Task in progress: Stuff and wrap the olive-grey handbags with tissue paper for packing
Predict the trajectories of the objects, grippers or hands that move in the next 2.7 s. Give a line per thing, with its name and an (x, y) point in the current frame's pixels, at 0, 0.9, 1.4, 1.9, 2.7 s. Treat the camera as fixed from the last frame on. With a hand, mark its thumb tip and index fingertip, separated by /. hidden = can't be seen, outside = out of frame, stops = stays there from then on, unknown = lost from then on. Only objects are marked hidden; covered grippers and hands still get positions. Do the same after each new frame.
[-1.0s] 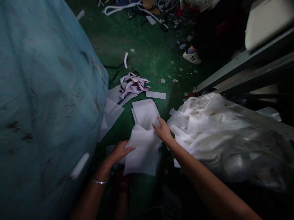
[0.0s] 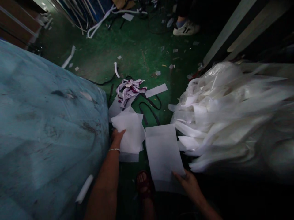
bunch of white tissue paper sheets: (130, 131) (163, 176) (171, 207) outside hidden
left hand: (125, 129)/(120, 128) (135, 136)/(135, 134) (123, 129)/(121, 130) outside/(86, 208) unknown
right hand: (173, 171)/(172, 170) (168, 177)/(167, 170) unknown

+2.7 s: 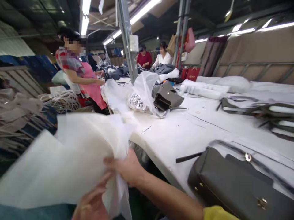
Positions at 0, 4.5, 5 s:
bunch of white tissue paper sheets: (73, 159) (179, 118) (179, 118)

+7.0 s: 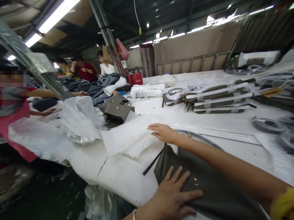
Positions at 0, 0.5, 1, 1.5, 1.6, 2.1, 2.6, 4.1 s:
bunch of white tissue paper sheets: (131, 137) (131, 137) (131, 137) (131, 137) (131, 137) (131, 137) (131, 137) (146, 113)
white tissue paper sheet: hidden hidden (180, 130) (190, 169) (192, 169) (197, 177) (200, 176) (199, 172)
olive-grey handbag with gold clasp: (200, 182) (192, 169) (198, 178) (196, 175) stops
left hand: (196, 216)/(203, 193) (194, 199)/(201, 188) (193, 206)/(200, 188) (191, 208)/(195, 188) (191, 208)/(196, 189) (189, 205)/(193, 185) (160, 183)/(163, 168) (153, 112)/(151, 110)
right hand: (152, 135)/(147, 130) (143, 130)/(137, 131) (199, 141)/(180, 133) (210, 196)/(194, 179) (213, 197)/(190, 177) (208, 213)/(193, 183) (206, 217)/(194, 184) (201, 208)/(191, 181)

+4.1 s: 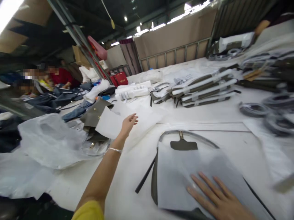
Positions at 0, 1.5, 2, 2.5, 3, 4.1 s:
white tissue paper sheet: (195, 177) (189, 184) (188, 181) (190, 183) stops
left hand: (138, 116)/(137, 114) outside/(185, 202) (176, 208)/(192, 197) (172, 203)/(194, 202) outside/(187, 209) (191, 214)/(191, 186)
right hand: outside/(188, 192) (202, 210)/(186, 179) outside/(191, 190) (217, 216)/(192, 194) (203, 209)/(188, 187) (200, 201)/(190, 178)

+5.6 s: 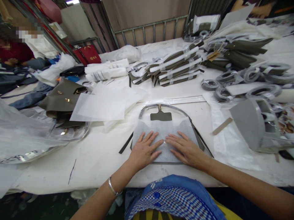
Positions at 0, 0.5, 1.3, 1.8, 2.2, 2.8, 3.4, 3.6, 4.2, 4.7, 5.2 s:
white tissue paper sheet: (164, 141) (163, 141) (163, 138) (162, 138) (162, 140) (163, 139) (169, 148) (167, 146) (166, 143) stops
left hand: (160, 152)/(163, 141) (160, 153)/(163, 140) (154, 143)/(156, 134) (158, 134)/(153, 126) (158, 131)/(151, 131) (156, 129)/(159, 123) (165, 156)/(164, 135) (165, 154)/(164, 135) (164, 157)/(165, 139) stops
right hand: (173, 150)/(165, 142) (171, 149)/(163, 139) (176, 136)/(169, 127) (171, 128)/(171, 125) (169, 126)/(172, 128) (168, 126)/(173, 130) (168, 130)/(174, 129) (168, 129)/(172, 128) (168, 148)/(162, 131) (167, 147)/(162, 131) (158, 107)/(160, 102)

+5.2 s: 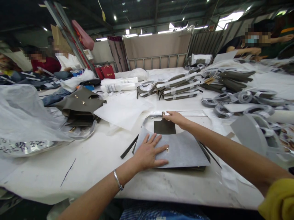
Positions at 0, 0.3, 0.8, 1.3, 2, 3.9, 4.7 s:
bunch of white tissue paper sheets: (123, 111) (123, 111) (123, 111) (123, 111) (123, 111) (122, 118) (128, 119)
white tissue paper sheet: (171, 150) (169, 152) (161, 150) stops
left hand: (167, 163)/(168, 146) (167, 162)/(167, 146) (167, 164)/(166, 145) (168, 165)/(173, 159) (167, 170)/(173, 160) (169, 166)/(169, 161) (164, 163)/(170, 157)
right hand: (163, 115)/(164, 111) (174, 142)/(164, 140) (179, 149)/(165, 147) (175, 150)/(164, 149) (166, 152)/(166, 152) (124, 108)/(124, 101) (178, 163)/(173, 146)

